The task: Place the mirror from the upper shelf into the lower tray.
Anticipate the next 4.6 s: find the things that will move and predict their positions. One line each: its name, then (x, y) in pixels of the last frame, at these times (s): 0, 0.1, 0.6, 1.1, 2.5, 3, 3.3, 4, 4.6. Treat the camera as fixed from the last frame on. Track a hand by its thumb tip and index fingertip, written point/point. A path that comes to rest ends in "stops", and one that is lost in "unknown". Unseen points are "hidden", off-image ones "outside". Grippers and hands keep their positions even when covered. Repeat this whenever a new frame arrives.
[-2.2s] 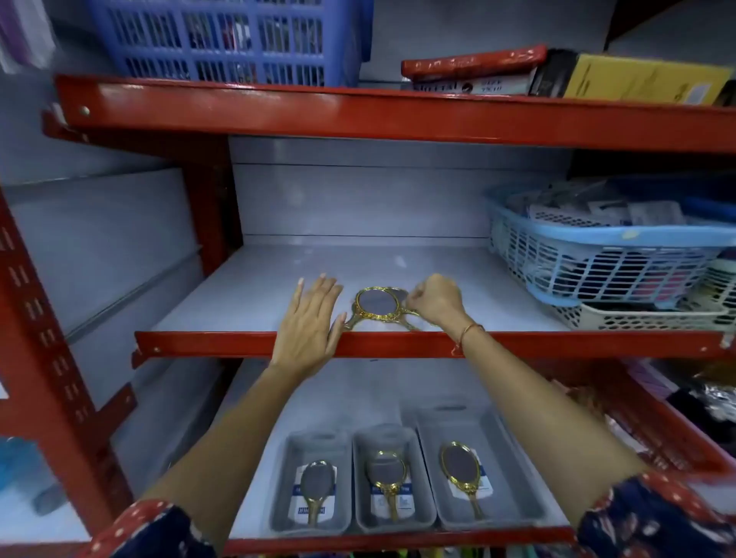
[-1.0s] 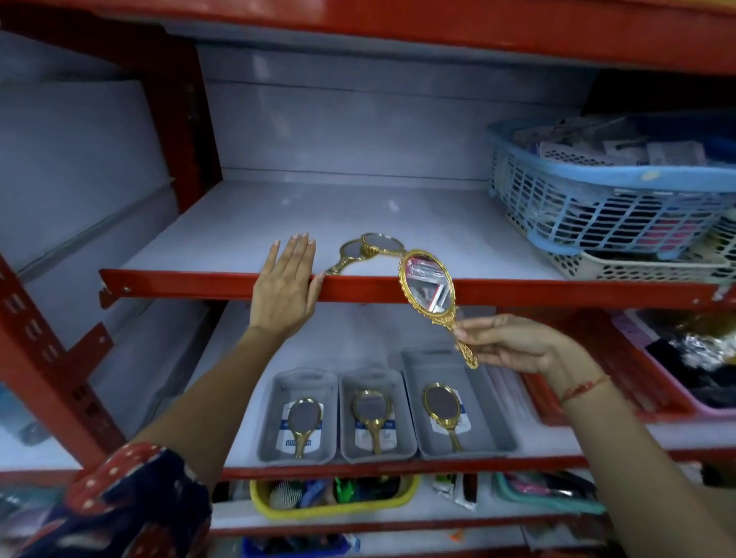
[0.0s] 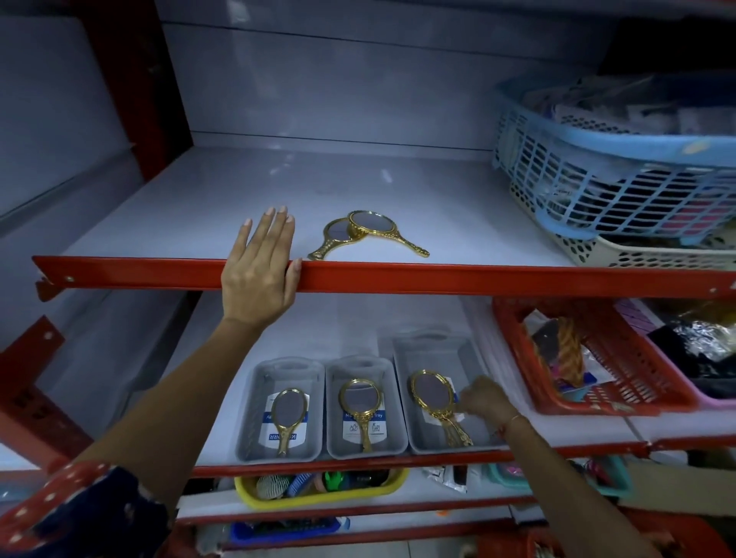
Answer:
round gold hand mirror: (379, 227) (379, 227) (379, 227) (384, 228) (361, 405) stops
small oval gold hand mirror: (337, 235) (337, 235) (337, 235) (337, 235) (337, 235) (337, 235) (314, 230) (308, 222) (291, 316)
left hand: (294, 248)/(282, 214) (296, 251)/(284, 217) (294, 249)/(281, 217) (294, 249)/(281, 216) (295, 251)/(283, 218) (257, 251)/(242, 217) (221, 238)/(210, 226) (224, 241)/(216, 220) (223, 245)/(217, 218)
right hand: (454, 414)/(467, 411) (446, 390)/(454, 394) (406, 235)/(418, 239) (411, 243)/(406, 244) (386, 426)/(387, 426) (384, 270)/(367, 266) (322, 234)/(347, 235) (342, 256)/(341, 251) (325, 368)/(315, 352)

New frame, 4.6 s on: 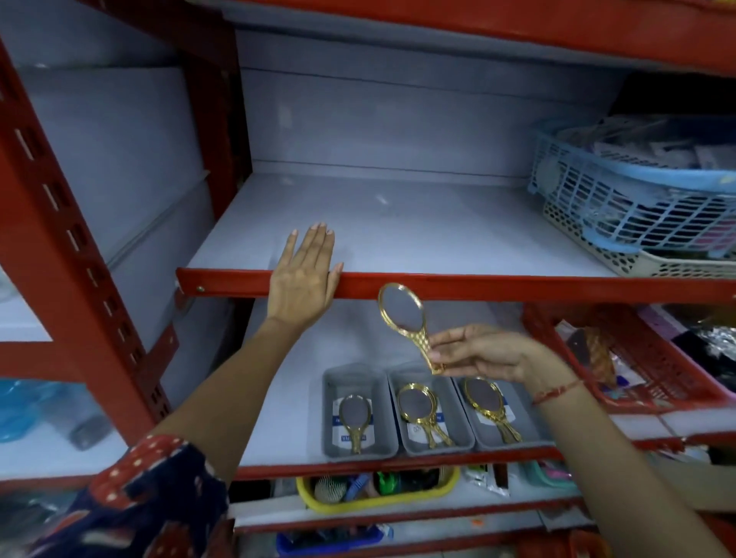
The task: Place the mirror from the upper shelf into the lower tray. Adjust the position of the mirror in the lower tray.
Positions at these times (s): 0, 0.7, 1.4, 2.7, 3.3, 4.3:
small oval gold hand mirror: (406, 316) (358, 411) (357, 413) stops
left hand: (336, 257)/(321, 235) (348, 338)/(339, 295) (339, 388)/(345, 413) (411, 385)/(424, 413) (408, 387)/(426, 418) (470, 395)/(486, 403)
right hand: (435, 361)/(423, 348) (363, 435)/(369, 431) (365, 423)/(365, 431) (441, 409)/(437, 421) (439, 410)/(435, 419) (508, 402)/(508, 404)

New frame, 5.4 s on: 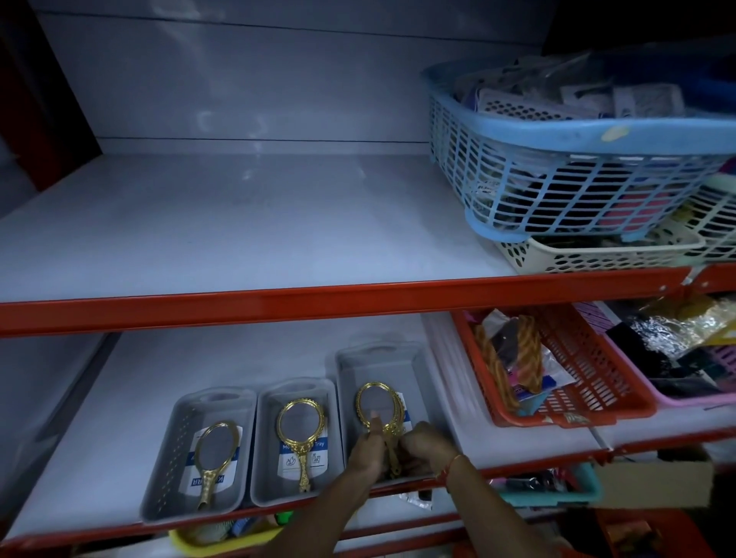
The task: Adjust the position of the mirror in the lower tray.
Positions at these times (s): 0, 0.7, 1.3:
left hand: (375, 407)/(401, 438) (364, 413)/(384, 438) (356, 437)/(366, 448)
right hand: (399, 444)/(396, 451) (397, 442)/(397, 452) (386, 428)/(383, 434)

